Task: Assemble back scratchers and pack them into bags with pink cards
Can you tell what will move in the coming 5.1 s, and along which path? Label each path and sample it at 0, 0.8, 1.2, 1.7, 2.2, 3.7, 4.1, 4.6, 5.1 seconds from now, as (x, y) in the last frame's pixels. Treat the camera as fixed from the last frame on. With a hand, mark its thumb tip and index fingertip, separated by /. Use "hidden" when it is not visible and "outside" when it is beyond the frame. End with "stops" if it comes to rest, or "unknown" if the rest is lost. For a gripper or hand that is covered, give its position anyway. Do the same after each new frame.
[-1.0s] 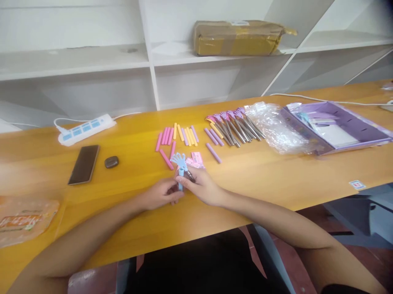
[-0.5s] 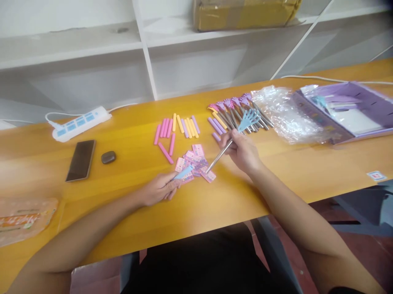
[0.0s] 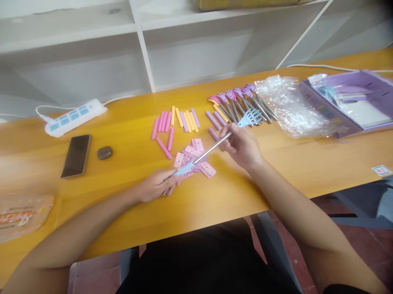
telescopic metal back scratcher with blue claw: (223, 139) (225, 139) (225, 139) (223, 139) (212, 152) (204, 140) (185, 85) (228, 37) (268, 18)
light blue handle grip: (184, 170) (183, 170) (182, 169) (182, 169) (183, 172) (174, 153) (145, 118) (109, 96) (47, 85)
left hand: (178, 177)/(176, 187) (180, 175)/(177, 185) (180, 175)/(176, 185) (179, 175)/(177, 185) (180, 177)/(178, 186) (176, 160)/(169, 163) (164, 116)/(141, 131) (102, 103)/(106, 114) (56, 90)/(39, 98)
right hand: (231, 122)/(222, 137) (235, 123)/(224, 138) (233, 124)/(223, 138) (230, 126)/(220, 139) (215, 143)/(204, 156) (211, 132)/(191, 144) unknown

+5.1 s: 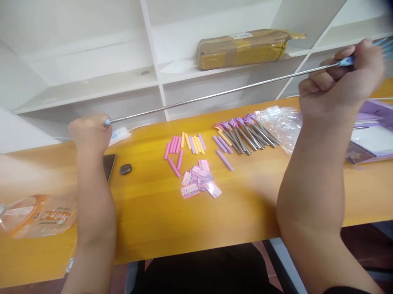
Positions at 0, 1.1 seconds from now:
telescopic metal back scratcher with blue claw: (239, 89) (228, 94)
left hand: (109, 125)/(101, 131) (106, 128)/(108, 135)
right hand: (358, 48)/(347, 54) (336, 50)/(292, 55)

